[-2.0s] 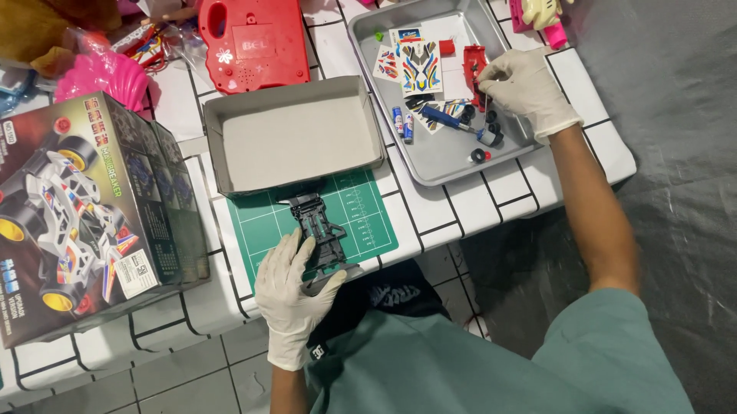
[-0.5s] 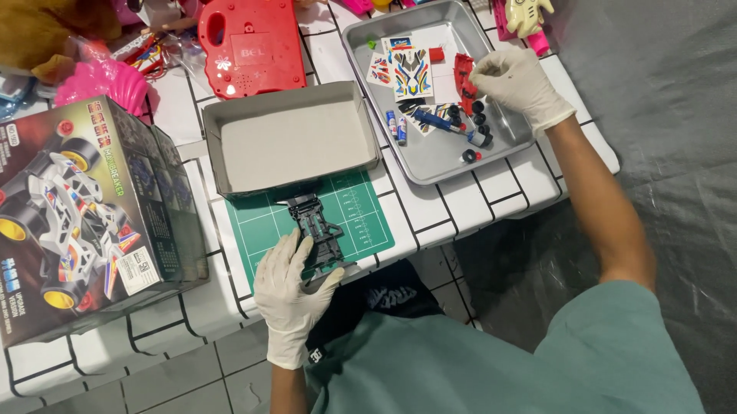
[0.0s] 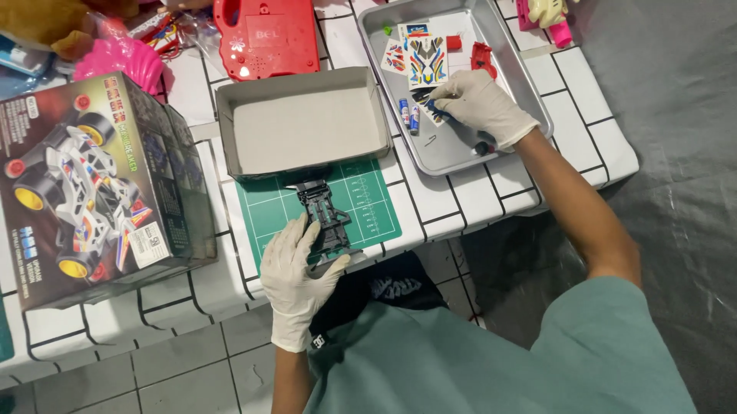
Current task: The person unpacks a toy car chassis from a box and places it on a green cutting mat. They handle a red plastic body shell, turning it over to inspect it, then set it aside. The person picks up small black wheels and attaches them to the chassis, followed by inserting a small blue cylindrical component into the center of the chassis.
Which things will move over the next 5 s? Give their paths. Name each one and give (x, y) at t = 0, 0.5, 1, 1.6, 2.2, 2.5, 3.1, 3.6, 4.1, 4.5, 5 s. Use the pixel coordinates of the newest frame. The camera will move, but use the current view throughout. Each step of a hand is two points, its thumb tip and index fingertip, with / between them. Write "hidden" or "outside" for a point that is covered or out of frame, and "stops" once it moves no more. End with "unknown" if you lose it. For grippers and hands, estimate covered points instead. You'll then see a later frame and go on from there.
left hand: (350, 252)/(315, 223) (356, 255)/(316, 223) (378, 261)/(322, 219) (355, 248)/(315, 210) (350, 234)/(312, 218) (348, 227)/(310, 215) (339, 220)/(306, 212) (338, 219)/(303, 210) (339, 223)/(305, 207) (352, 260)/(295, 208) (353, 266)/(296, 206)
right hand: (438, 102)/(431, 96) (428, 119)/(421, 112) (360, 173)/(353, 173) (370, 178)/(364, 170) (331, 212)/(329, 209) (329, 208)/(327, 210) (331, 210)/(330, 212) (334, 208)/(327, 206) (333, 215)/(328, 206) (335, 211)/(325, 201) (333, 212)/(317, 204)

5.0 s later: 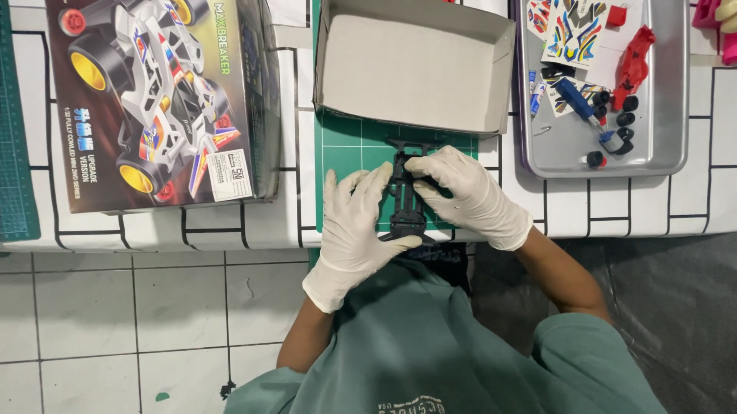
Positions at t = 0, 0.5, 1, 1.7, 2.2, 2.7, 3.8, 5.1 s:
black toy car chassis: (405, 195) (405, 193) (405, 192) (405, 193) (406, 193) (412, 193) (418, 184) (421, 182)
colorful sticker sheet: (575, 32) (575, 32) (575, 32) (575, 32) (575, 32) (575, 32) (575, 32) outside
small black wheel: (630, 103) (630, 103) (630, 103) (630, 103) (630, 103) (630, 103) (638, 88) (547, 52)
right hand: (417, 179)/(407, 166) (415, 180)/(412, 157) (412, 178)/(412, 163) (419, 177)/(407, 164) (437, 164)/(416, 161) (459, 153)/(443, 147) (650, 92)/(657, 82) outside

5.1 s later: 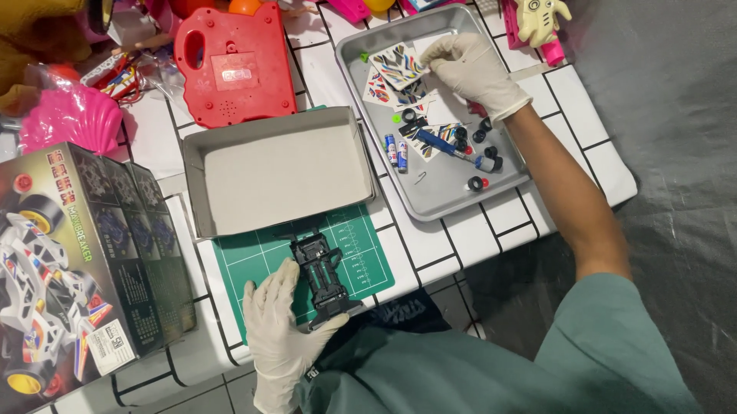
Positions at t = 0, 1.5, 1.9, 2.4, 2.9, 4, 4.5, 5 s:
black toy car chassis: (321, 275) (322, 284) (322, 293) (321, 292) (320, 289) (320, 290) (320, 287) (316, 286)
red plastic body shell: (476, 107) hidden hidden hidden (462, 81) (466, 74) (478, 97) (478, 97)
colorful sticker sheet: (400, 66) (394, 88) stops
flat black plastic piece: hidden (391, 113) hidden hidden hidden (431, 87) stops
small metal contact plate: hidden hidden hidden hidden hidden hidden (397, 137) (292, 260)
left hand: (351, 315)/(292, 266) (351, 321)/(295, 274) (351, 327)/(295, 282) (350, 326)/(294, 282) (351, 325)/(294, 281) (352, 323)/(294, 280) (351, 322)/(294, 278) (352, 325)/(292, 272)
right hand: (428, 70)/(414, 69) (411, 101)/(410, 98) (447, 102)/(442, 111) (434, 109)/(432, 106) (466, 125)/(451, 113) (457, 117)/(446, 114) (414, 133)/(398, 128) (304, 241)/(301, 241)

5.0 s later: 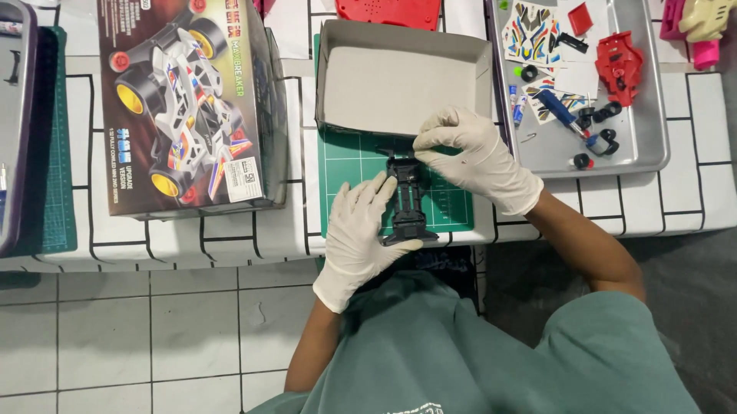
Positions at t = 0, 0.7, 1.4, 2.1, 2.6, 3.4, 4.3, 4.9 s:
black toy car chassis: (408, 198) (406, 197) (402, 199) (404, 201) (406, 206) (432, 205) (443, 190) (431, 202)
small silver and blue motor: (598, 144) (598, 144) (598, 144) (598, 144) (598, 144) hidden (580, 145) (575, 144)
small metal contact plate: (412, 155) (402, 170) (400, 168) (400, 176) stops
right hand: (414, 150)/(414, 147) (403, 172)/(404, 159) (408, 172)/(401, 165) (395, 191)/(401, 169) (400, 192)/(402, 167) (591, 120)/(588, 115) (582, 160)/(579, 155) (578, 156)/(571, 145)

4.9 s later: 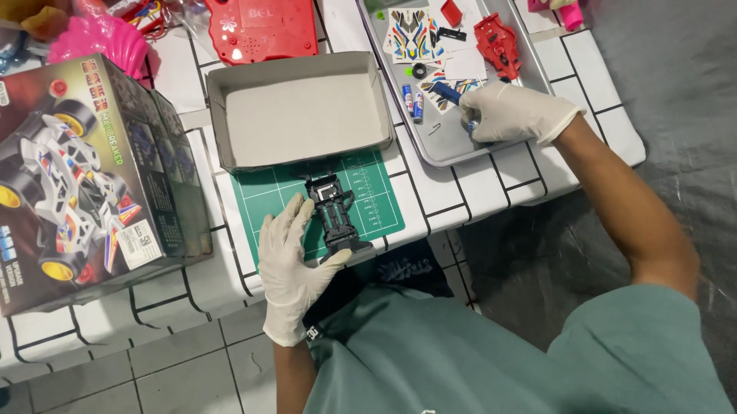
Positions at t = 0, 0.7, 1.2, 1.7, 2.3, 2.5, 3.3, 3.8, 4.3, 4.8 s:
black toy car chassis: (333, 214) (328, 224) (319, 222) stops
small silver and blue motor: (472, 124) (377, 193) (400, 167) (403, 174) (390, 208) (386, 216) (373, 242) (366, 254) (364, 255) (354, 256)
left hand: (357, 253)/(310, 200) (344, 253)/(303, 210) (368, 221)/(362, 211) (376, 206)/(377, 208) (381, 232)/(376, 224) (378, 239)/(375, 238) (352, 250)/(353, 240) (366, 261)/(349, 244) (369, 260)/(367, 263) (364, 250)/(359, 243)
right hand: (478, 135)/(471, 126) (384, 196)/(369, 183) (392, 172)/(399, 148) (395, 177)/(408, 157) (382, 213)/(398, 191) (380, 220)/(394, 198) (371, 243)/(384, 208) (367, 252)/(379, 226) (363, 246)/(375, 225) (346, 252)/(355, 235)

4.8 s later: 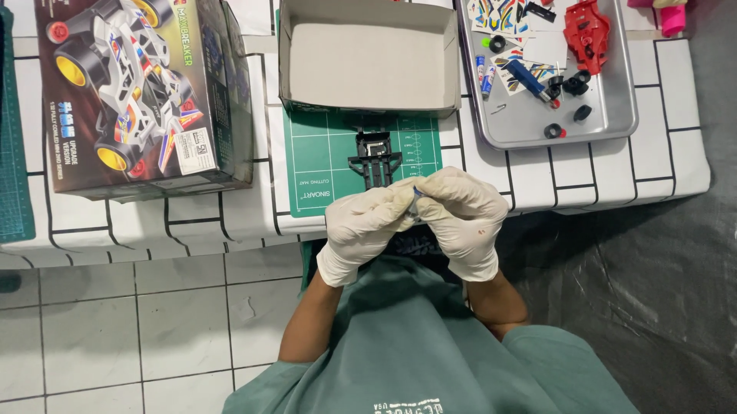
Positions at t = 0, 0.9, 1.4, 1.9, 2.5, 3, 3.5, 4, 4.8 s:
small silver and blue motor: (415, 201) (392, 193) (388, 153) (370, 140) (369, 138) (376, 137) stops
small metal wire clip: (499, 109) (499, 109) (499, 109) (499, 109) (499, 109) (499, 109) (503, 104) (508, 98) (389, 180)
left hand: (418, 200)/(415, 192) (393, 183)/(384, 165) (391, 159)/(378, 139) (392, 185)/(345, 135) (404, 197)/(358, 137) (405, 195)/(360, 136) (402, 195)/(354, 134) (400, 192)/(354, 132) (392, 192)/(388, 183)
right hand: (401, 198)/(415, 183) (388, 188)/(395, 174) (381, 174)/(393, 156) (379, 145)/(377, 142) (380, 142)/(376, 141) (383, 150)/(380, 142) (464, 111)/(457, 101) (509, 101)/(503, 88) (391, 183)/(392, 186)

